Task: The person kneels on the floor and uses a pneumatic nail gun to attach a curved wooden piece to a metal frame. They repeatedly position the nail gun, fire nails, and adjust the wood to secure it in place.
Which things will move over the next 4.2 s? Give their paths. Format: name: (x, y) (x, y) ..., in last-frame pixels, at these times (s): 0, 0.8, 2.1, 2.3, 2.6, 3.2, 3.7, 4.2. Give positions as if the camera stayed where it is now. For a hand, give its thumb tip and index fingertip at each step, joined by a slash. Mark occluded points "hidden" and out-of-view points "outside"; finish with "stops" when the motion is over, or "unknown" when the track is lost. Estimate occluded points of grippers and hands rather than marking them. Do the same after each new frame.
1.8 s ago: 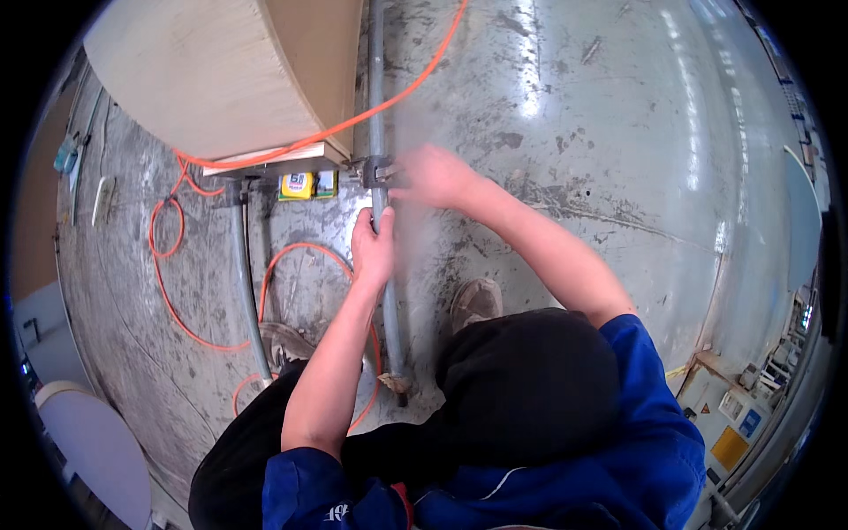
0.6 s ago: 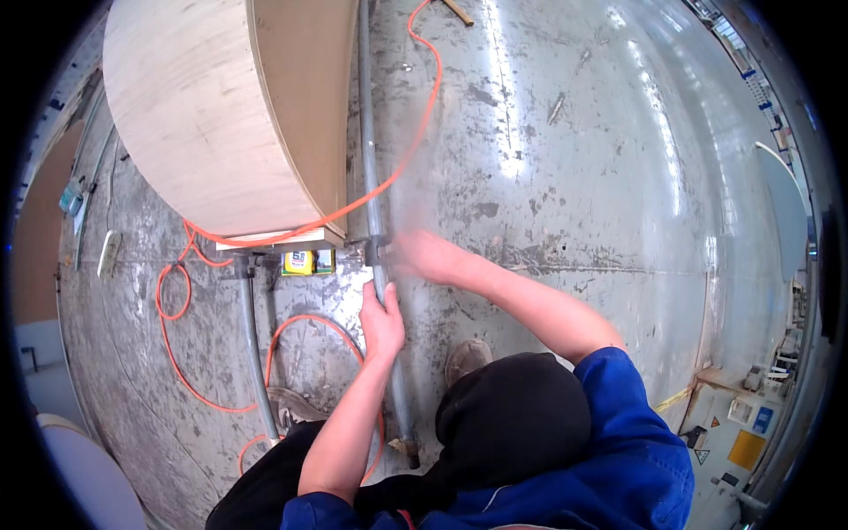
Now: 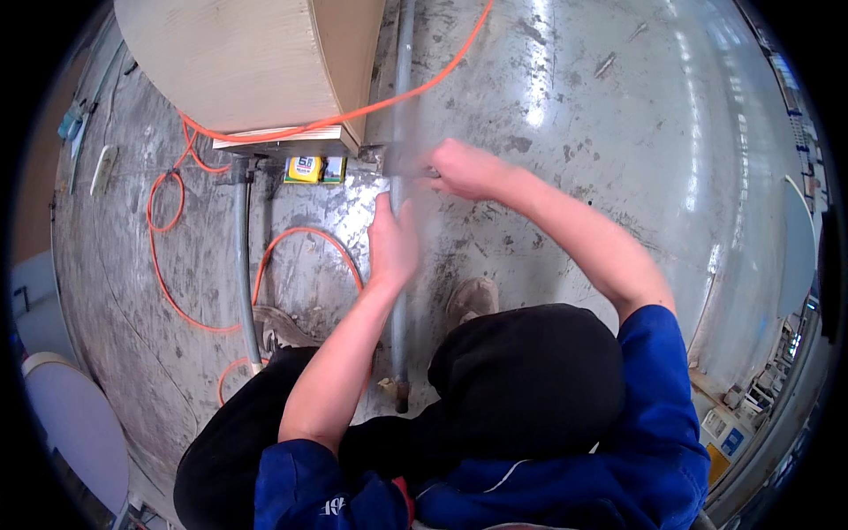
grey pipe clamp: (400, 126) (364, 145) (364, 136) (367, 131) (367, 129) (363, 128) (359, 111) (344, 95)
left hand: (408, 202)/(399, 195) (368, 204)/(368, 216) (367, 174)/(370, 193) (365, 169)/(370, 189) (366, 169)/(369, 190) (354, 172)/(366, 190) (345, 174)/(360, 190) (332, 182)/(350, 195)
right hand: (424, 185)/(425, 172) (382, 206)/(392, 191) (379, 187)/(392, 170) (379, 185)/(391, 168) (380, 183)/(391, 165) (376, 187)/(386, 170) (428, 150)/(439, 131) (577, 119)/(595, 124)

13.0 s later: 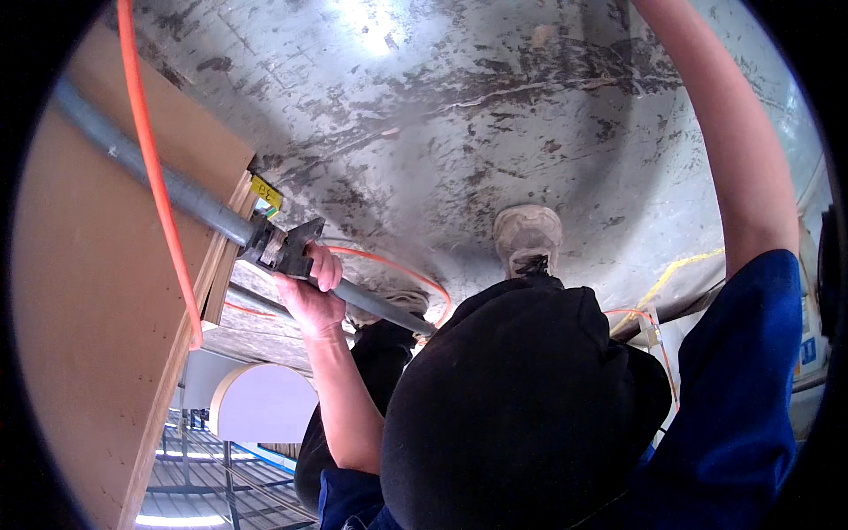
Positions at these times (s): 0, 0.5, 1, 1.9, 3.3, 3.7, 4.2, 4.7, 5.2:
grey pipe clamp: (179, 189) (165, 181) (177, 180) (176, 157) (151, 188) (190, 167) (182, 108) (361, 119) (427, 88)
left hand: (266, 283)/(310, 239) (253, 258)/(309, 240) (287, 308)/(267, 287) (393, 280)/(369, 193) (310, 254)/(298, 235) (314, 223)/(310, 226) (264, 283)/(249, 274) (232, 248)/(246, 241) (256, 259)/(248, 254)

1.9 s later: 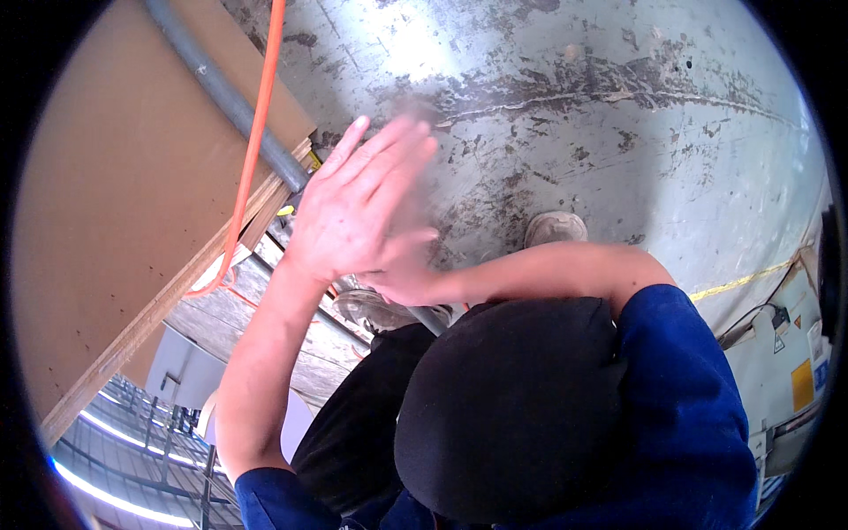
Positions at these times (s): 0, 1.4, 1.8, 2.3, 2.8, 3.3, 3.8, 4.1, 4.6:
grey pipe clamp: (241, 117) (210, 136) (253, 128) (258, 73) (413, 123) (475, 103) (465, 142) outside outside
left hand: (438, 242)/(431, 153) (346, 239)/(337, 221) (357, 208)/(351, 212) (293, 264)/(279, 255) (267, 226)/(280, 227) (289, 243)/(280, 238) (298, 242)/(287, 241) (298, 277)/(284, 263) (341, 476)/(343, 469)

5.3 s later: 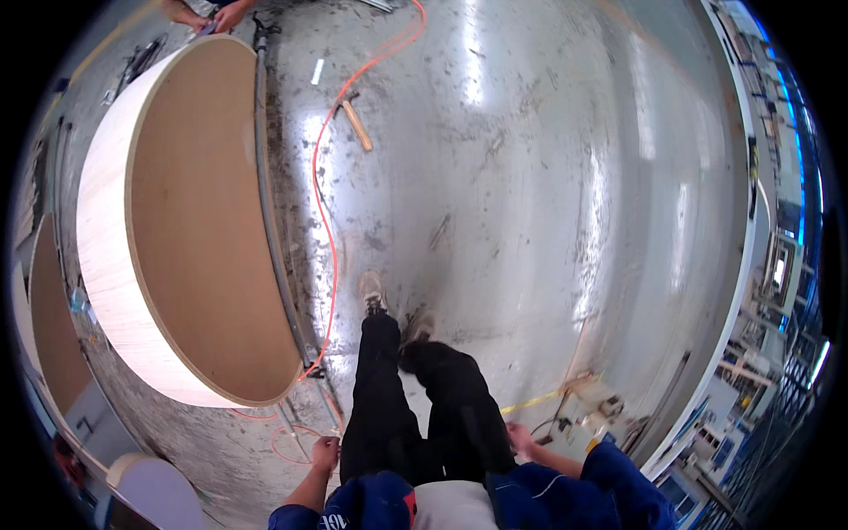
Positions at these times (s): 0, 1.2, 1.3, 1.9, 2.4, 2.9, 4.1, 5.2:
pneumatic nail gun: (378, 4) (378, 4) (378, 4) (378, 4) outside (376, 43) (298, 68) outside
wooden-handled claw hammer: (355, 121) (355, 121) (355, 121) (355, 121) (361, 124) (378, 205) stops
orange air hose: (333, 272) (333, 272) (333, 272) (333, 272) (298, 163) (282, 133) (292, 71) (292, 71)
left hand: (338, 437)/(337, 437) (418, 214)/(425, 215) (400, 118)/(402, 117) (382, 54)/(375, 44) (381, 129)/(369, 134) (371, 92)/(357, 96) (329, 63)/(305, 71) (257, 6)/(260, 5)
right hand: (502, 425)/(498, 429) (534, 41)/(537, 45) (495, 15)/(499, 19) (430, 2)/outside (402, 20)/(400, 20) (410, 76)/(415, 88) (299, 74)/(292, 80) outside

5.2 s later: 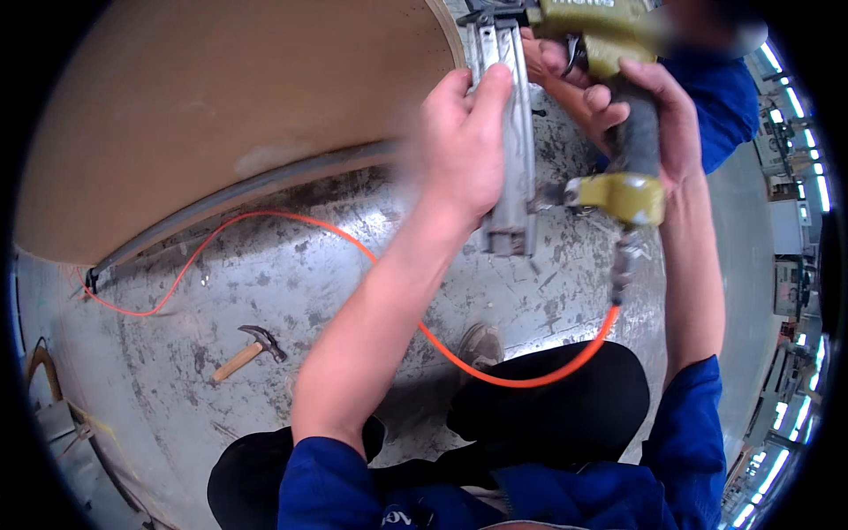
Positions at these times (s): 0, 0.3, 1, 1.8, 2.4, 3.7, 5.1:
pneumatic nail gun: (572, 113) (629, 65) (560, 55) (536, 44) (616, 77) (524, 33) (515, 31)
left hand: (500, 66)/(511, 81) outside/(524, 21) outside (496, 0)/(515, 1) (558, 45)/(542, 14) (490, 7)/(503, 13) outside
right hand: (624, 51)/(570, 52) outside outside outside (642, 5)/(590, 4) outside outside

